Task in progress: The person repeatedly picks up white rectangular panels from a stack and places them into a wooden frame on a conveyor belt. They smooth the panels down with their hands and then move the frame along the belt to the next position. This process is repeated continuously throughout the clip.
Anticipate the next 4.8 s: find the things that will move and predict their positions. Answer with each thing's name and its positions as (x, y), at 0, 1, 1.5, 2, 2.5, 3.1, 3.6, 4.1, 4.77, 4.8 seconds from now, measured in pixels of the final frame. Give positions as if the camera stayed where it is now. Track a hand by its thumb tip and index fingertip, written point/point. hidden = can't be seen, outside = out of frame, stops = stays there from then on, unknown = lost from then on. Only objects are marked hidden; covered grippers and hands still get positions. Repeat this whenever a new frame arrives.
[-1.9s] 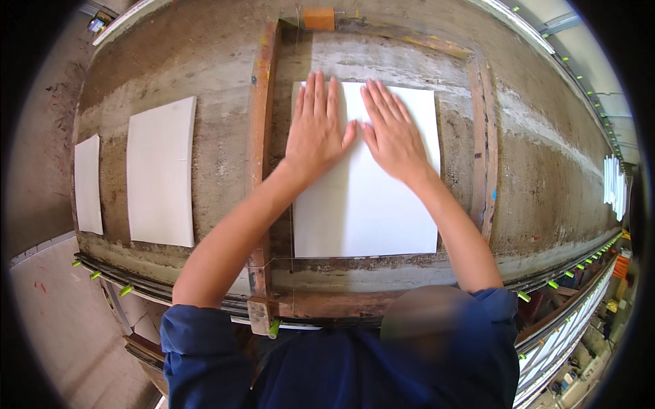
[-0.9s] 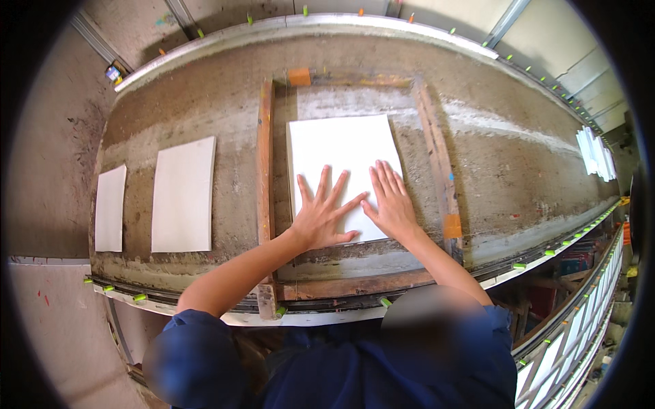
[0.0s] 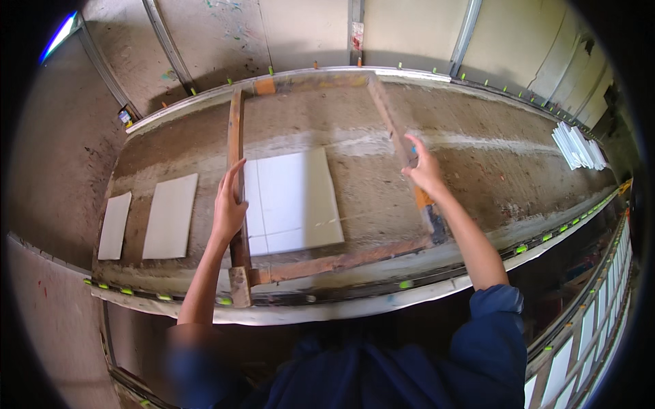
wooden frame: (325, 182) (425, 195) (428, 193) (435, 185) stops
left hand: (239, 201)/(242, 159) (362, 214)/(364, 194) (394, 221)/(378, 190) (447, 236)/(439, 202) (544, 233)/(545, 211) (555, 222)/(555, 207) (563, 215)/(561, 204) (582, 193)/(581, 186) (587, 160)/(580, 154) (587, 160)/(580, 154)
right hand: (403, 172)/(407, 135) (475, 194)/(470, 175) (484, 198)/(476, 181) (508, 228)/(511, 208) (562, 247)/(566, 240) (570, 222)/(571, 215) (576, 204)/(575, 198) (597, 189)/(597, 186) (587, 166)/(588, 156) (587, 166)/(588, 156)

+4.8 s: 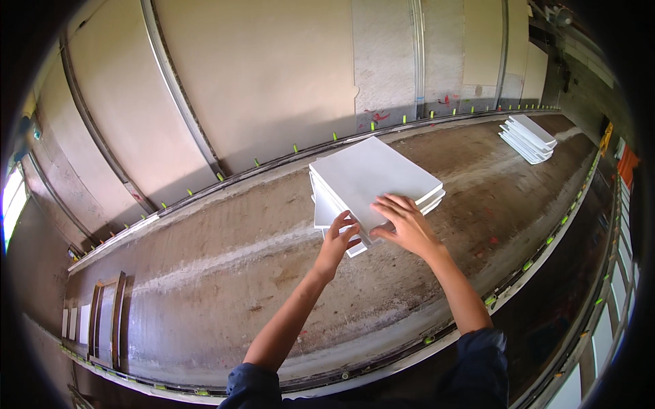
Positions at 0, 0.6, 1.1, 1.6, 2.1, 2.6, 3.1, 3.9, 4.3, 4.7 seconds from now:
white rectangular panel: (375, 181) (354, 192) (197, 258) (131, 295) (127, 304) (109, 307) (91, 310) (106, 318) (111, 322) (113, 326)
left hand: (357, 225)/(349, 212) (327, 226)/(308, 206) (177, 324)/(161, 278) (130, 328)/(120, 306) (117, 325)/(112, 311) (104, 322)/(99, 307) (92, 327)/(84, 311) (97, 324)/(97, 317) (103, 325)/(104, 322) (104, 325)/(104, 321)
right hand: (374, 234)/(375, 205) (350, 242)/(352, 214) (262, 287)/(271, 253) (165, 337)/(173, 320) (157, 322)/(165, 307) (126, 318)/(133, 306) (104, 314)/(112, 303) (112, 320)/(115, 309) (115, 323)/(118, 313) (117, 325)/(121, 316)

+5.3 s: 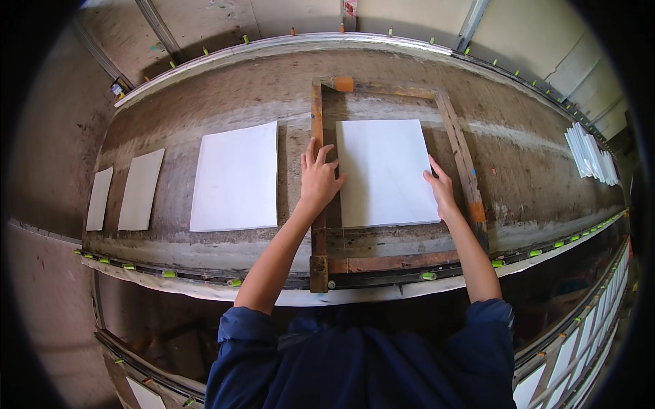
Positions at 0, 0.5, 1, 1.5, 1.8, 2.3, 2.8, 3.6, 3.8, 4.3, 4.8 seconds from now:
wooden frame: (391, 176) (391, 176) (391, 176) (391, 176) (391, 176) (391, 176) (391, 176) (391, 176) (395, 177) (469, 140) (495, 174)
left hand: (343, 176)/(337, 163) (343, 178)/(336, 168) (343, 182)/(338, 165) (376, 197)/(362, 163) (381, 161)/(370, 134) (367, 150)/(337, 128) (407, 210)/(394, 169) (332, 189)/(312, 152) (325, 191)/(303, 156) (404, 138)/(378, 95) (452, 178)/(434, 146)
right hand: (424, 172)/(428, 158) (422, 172)/(429, 158) (408, 177)/(426, 162) (390, 193)/(397, 167) (383, 157)/(381, 135) (403, 147)/(415, 131) (405, 178)/(413, 155) (461, 187)/(470, 155) (460, 195)/(466, 164) (518, 160)/(525, 129) (521, 187)/(524, 162)

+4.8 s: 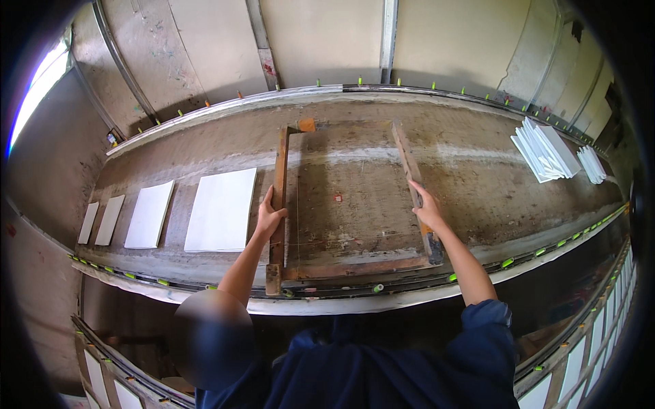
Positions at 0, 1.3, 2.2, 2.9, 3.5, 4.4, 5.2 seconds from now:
stained white rectangular panel: (559, 149) (559, 149) (559, 149) (559, 149) (559, 149) (555, 131) (436, 183)
left hand: (286, 211)/(271, 184) (351, 216)/(348, 183) (509, 238)/(513, 225) (507, 243)/(511, 235) (559, 183)/(556, 177) (553, 175)/(547, 168) (366, 154)/(348, 142)
right hand: (413, 210)/(409, 180) (424, 226)/(423, 200) (534, 260)/(539, 250) (548, 239)/(548, 230) (568, 181)/(570, 174) (565, 175)/(560, 169) (487, 202)/(475, 190)

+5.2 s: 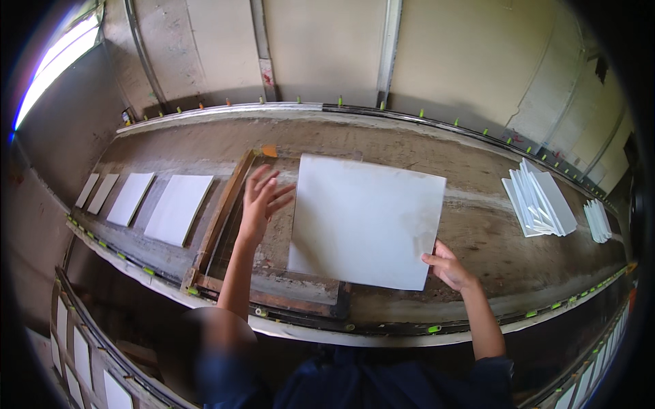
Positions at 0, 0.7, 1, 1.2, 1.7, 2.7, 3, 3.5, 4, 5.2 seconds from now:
stained white rectangular panel: (366, 222) (317, 183) (303, 201) (295, 217) (286, 228) (279, 229) (274, 228) stops
left hand: (272, 181)/(267, 167) (263, 201)/(259, 199) (228, 205)/(229, 199) (237, 211)/(241, 204) (247, 215)/(245, 208) (249, 220)/(246, 214) (263, 227)/(247, 206) (276, 225)/(267, 198) (280, 203)/(278, 184) (281, 263)/(280, 226)
right hand: (422, 254)/(417, 237) (361, 188)/(370, 176) (335, 202)/(342, 193) (325, 215)/(333, 206) (315, 226)/(326, 218) (317, 227)/(331, 218) (314, 228)/(328, 215) (284, 228)/(288, 208) (298, 196)/(309, 182) (288, 252)/(300, 228)

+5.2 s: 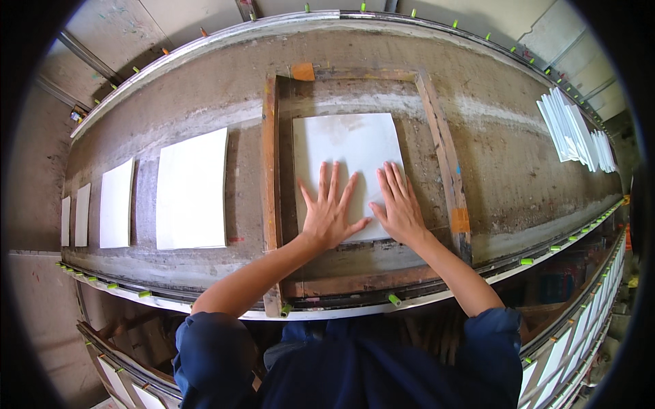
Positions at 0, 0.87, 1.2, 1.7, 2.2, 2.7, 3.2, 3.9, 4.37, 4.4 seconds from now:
wooden frame: (362, 180) (360, 172) (358, 167) (441, 156) (483, 165) (481, 172) (495, 176) (504, 164) stops
left hand: (370, 218)/(356, 172) (279, 196)/(261, 158) (268, 191)/(252, 150) (353, 169)/(348, 125) (431, 175)/(436, 146) (424, 185)/(429, 164) (439, 193)/(444, 171) (474, 182)/(474, 159) (571, 152)/(573, 145) (575, 151)/(579, 145)
right hand: (373, 203)/(382, 169) (442, 185)/(462, 159) (447, 184)/(469, 159) (513, 176)/(531, 154) (522, 177)/(533, 162) (515, 180)/(525, 160) (529, 189)/(537, 171) (542, 185)/(545, 173) (593, 171)/(596, 166) (593, 168)/(597, 164)

